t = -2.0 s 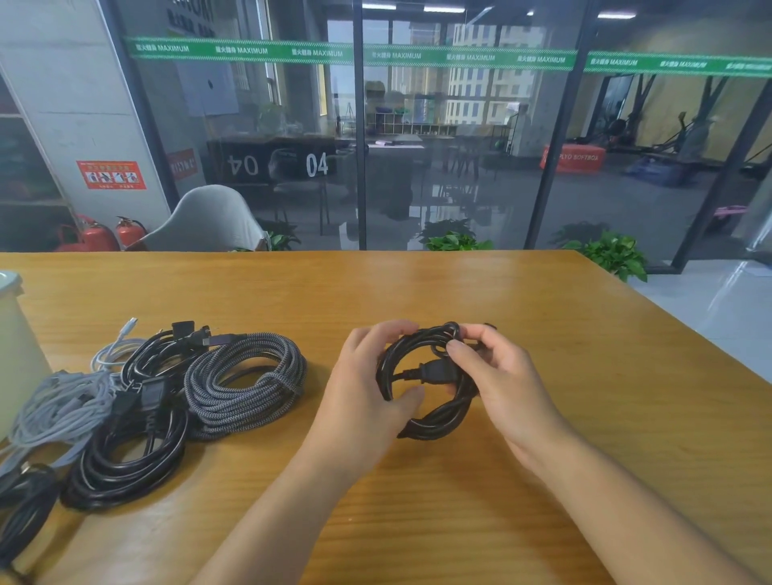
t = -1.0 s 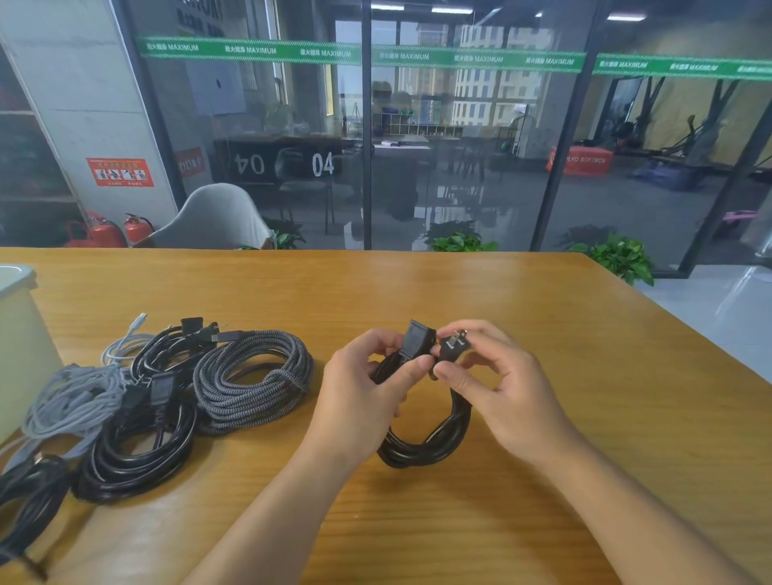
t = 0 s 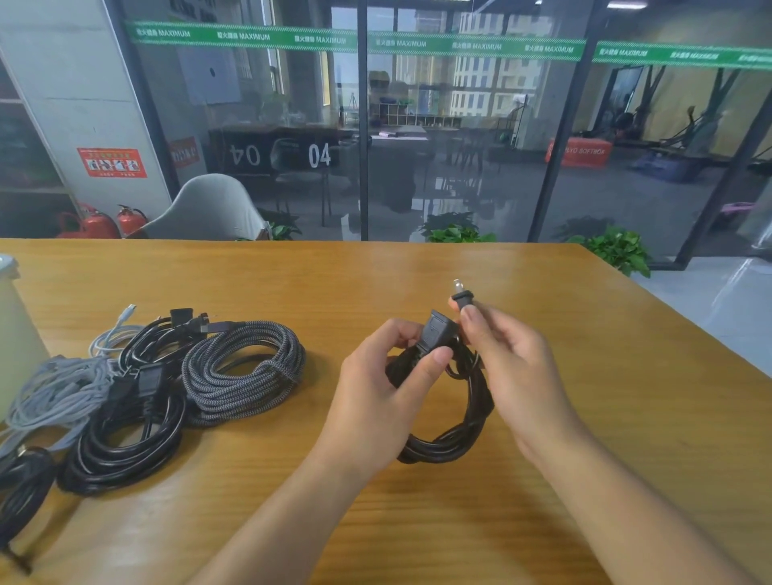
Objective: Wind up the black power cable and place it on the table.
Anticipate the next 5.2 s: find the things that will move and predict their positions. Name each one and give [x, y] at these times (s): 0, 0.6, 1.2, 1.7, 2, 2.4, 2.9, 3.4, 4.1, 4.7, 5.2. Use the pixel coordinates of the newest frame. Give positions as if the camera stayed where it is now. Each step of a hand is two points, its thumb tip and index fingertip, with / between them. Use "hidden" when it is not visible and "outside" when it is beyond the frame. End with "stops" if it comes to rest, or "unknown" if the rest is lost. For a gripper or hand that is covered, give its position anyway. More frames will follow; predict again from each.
black two-prong power cable: [440, 392] [432, 396] [429, 398] [433, 396] [424, 397] [440, 389] [425, 406] [418, 401] [422, 398] [427, 388] [426, 391]
left hand: [446, 346]/[440, 347] [449, 354]/[422, 347] [436, 354]/[430, 347] [392, 321]/[403, 344] [392, 320]/[403, 344] [426, 336]/[434, 329] [420, 362]/[425, 352] [425, 356]/[412, 339] [413, 338]/[431, 330] [413, 327]/[432, 319] [416, 332]/[434, 323]
right hand: [466, 307]/[449, 300] [447, 330]/[438, 322] [432, 334]/[423, 324] [474, 308]/[465, 312] [456, 319]/[451, 310] [477, 317]/[478, 322] [472, 367]/[473, 372] [422, 365]/[407, 352] [426, 338]/[417, 343] [440, 319]/[425, 342] [435, 325]/[416, 337]

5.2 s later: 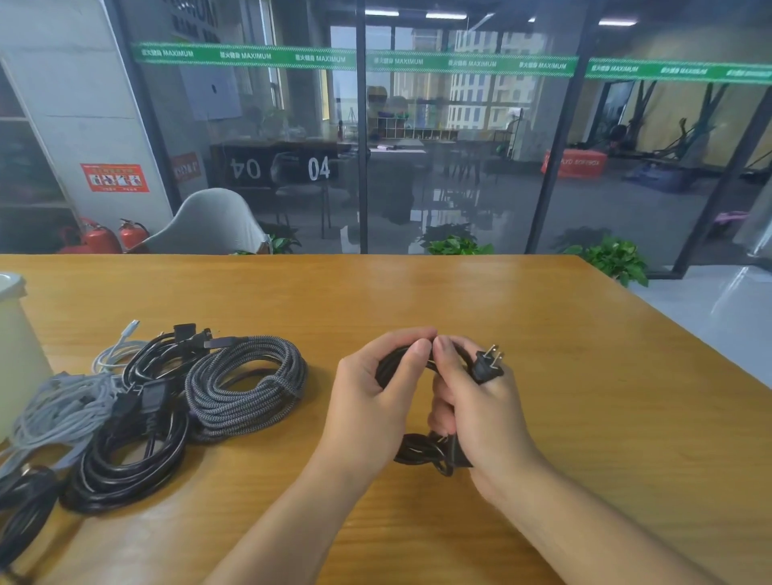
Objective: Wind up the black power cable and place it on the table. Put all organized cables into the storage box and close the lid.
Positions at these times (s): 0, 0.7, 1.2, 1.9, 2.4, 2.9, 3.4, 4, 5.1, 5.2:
black two-prong power cable: [429, 406] [430, 408] [412, 406] [413, 398] stops
left hand: [419, 347]/[436, 338] [404, 340]/[439, 342] [390, 354]/[392, 343] [396, 393]/[384, 348] [398, 399]/[384, 351] [390, 439]/[375, 379] [395, 435]/[374, 376] [388, 439]/[366, 389] [9, 248]/outside outside
right hand: [437, 340]/[419, 352] [441, 340]/[420, 350] [441, 348]/[443, 334] [424, 401]/[430, 360] [427, 399]/[431, 351] [426, 428]/[437, 367] [426, 430]/[439, 364] [432, 429]/[444, 374] [92, 212]/[140, 236] [30, 213]/[86, 230]

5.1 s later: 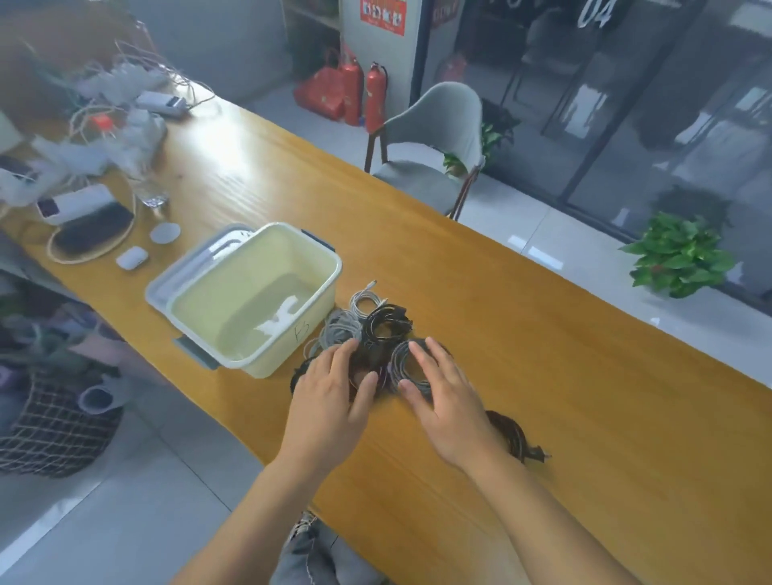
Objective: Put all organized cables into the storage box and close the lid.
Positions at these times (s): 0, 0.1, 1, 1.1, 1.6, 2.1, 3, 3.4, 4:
cream plastic storage box: [256, 299] [256, 299] [246, 287] [246, 286] [266, 281] [276, 286] [323, 252] [453, 286] [568, 345]
left hand: [372, 370]/[356, 338] [346, 356]/[330, 325] [216, 332]/[195, 303] [215, 331]/[199, 301] [228, 313]/[218, 282] [222, 306]/[198, 271] [250, 245]/[239, 206] [390, 264]/[378, 223] [528, 310]/[510, 272]
right hand: [404, 378]/[410, 340] [382, 359]/[390, 323] [314, 272]/[316, 244] [317, 270]/[316, 243] [349, 279]/[338, 246] [359, 304]/[356, 260] [401, 296]/[424, 255] [521, 346]/[556, 307] [620, 409]/[657, 388]

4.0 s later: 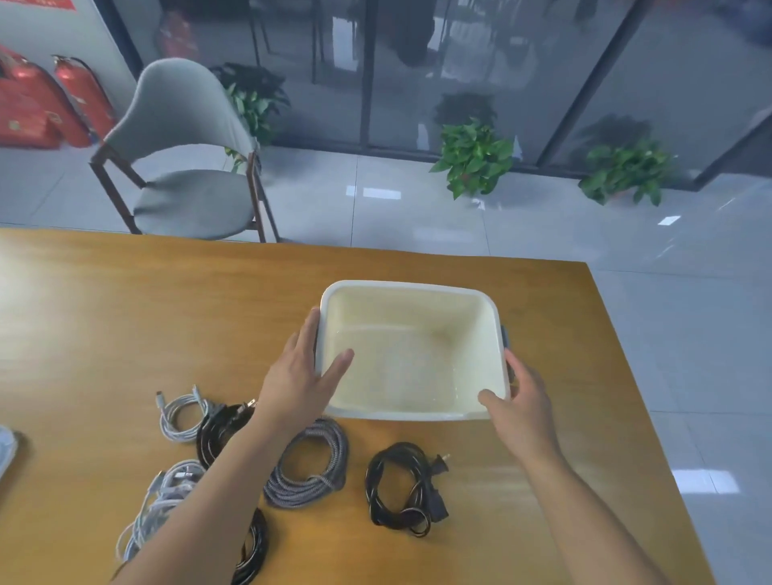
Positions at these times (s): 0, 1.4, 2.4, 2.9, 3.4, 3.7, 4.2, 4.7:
black two-prong power cable: [403, 487] [403, 487] [401, 495] [399, 510] [425, 474] [463, 400] [472, 367] [480, 363]
gray braided cable coil: [306, 462] [306, 462] [309, 474] [304, 487] [307, 434] [365, 369] [403, 353] [424, 371]
left hand: [350, 347]/[313, 303] [328, 493]/[288, 415] [328, 522]/[300, 430] [329, 542]/[291, 442] [329, 497]/[279, 386] [389, 419]/[346, 322] [425, 391]/[402, 312] [434, 380]/[412, 313]
right hand: [485, 392]/[504, 347] [392, 531]/[408, 449] [394, 533]/[387, 451] [383, 547]/[389, 457] [402, 511]/[422, 415] [433, 432]/[462, 346] [446, 395]/[474, 325] [458, 389]/[485, 324]

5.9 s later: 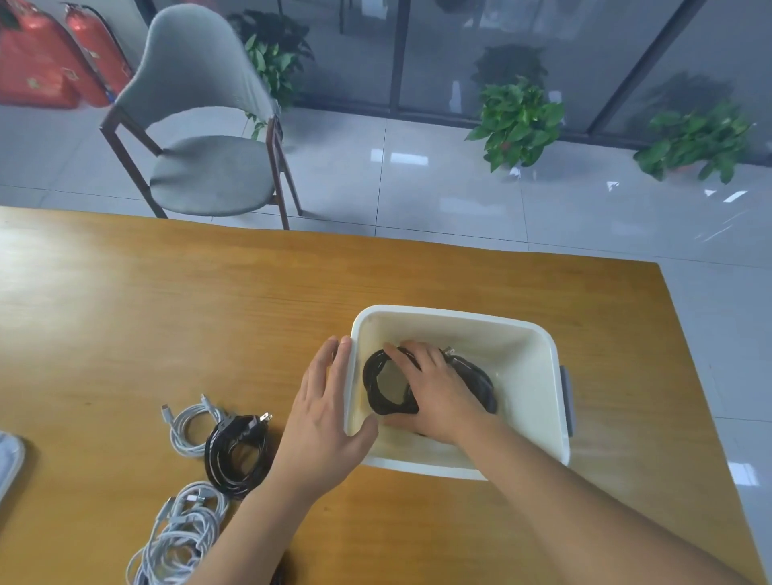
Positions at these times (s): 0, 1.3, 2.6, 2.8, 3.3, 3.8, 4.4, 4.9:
black two-prong power cable: [398, 382] [398, 401] stops
left hand: [374, 411]/[345, 338] [196, 582]/[160, 508] outside outside outside outside outside outside/[168, 584]
right hand: [381, 414]/[388, 340] outside/[245, 507] outside/[234, 541] outside/[240, 546] outside/[240, 543] outside/[244, 536] outside/[249, 538] [261, 583]/[269, 517]

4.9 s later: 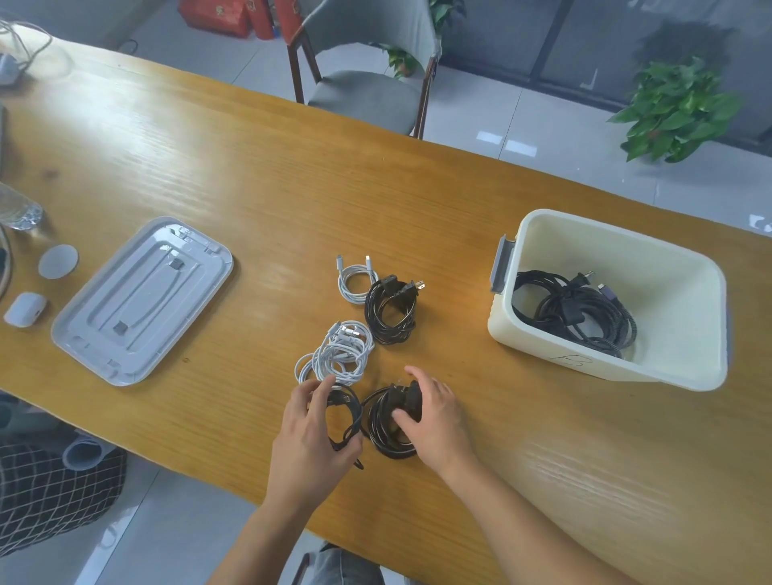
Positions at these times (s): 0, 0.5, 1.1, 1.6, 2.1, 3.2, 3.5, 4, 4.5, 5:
thick black cable coil: [393, 421] [394, 432] [397, 426] [414, 432] [540, 418] [550, 286] [564, 287] [629, 312] [613, 318] [591, 320]
small thin black cable coil: [337, 417] [336, 421] [337, 423] [346, 416] [445, 369] [518, 272] [556, 271] [630, 284] stops
left hand: [361, 437]/[335, 378] [361, 442]/[335, 384] [360, 445]/[334, 384] [369, 438]/[344, 374] [462, 398]/[444, 320] [528, 299]/[526, 229] [561, 296]/[562, 226] [664, 307]/[639, 251] [619, 296]/[615, 247] [584, 322]/[602, 272]
right hand: [395, 408]/[406, 364] [397, 415]/[402, 399] [403, 408]/[409, 399] [427, 423]/[427, 406] [564, 412]/[549, 381] [559, 270]/[566, 268] [579, 273]/[587, 271] [645, 292]/[635, 285] [650, 291]/[653, 281] [593, 317]/[610, 274]

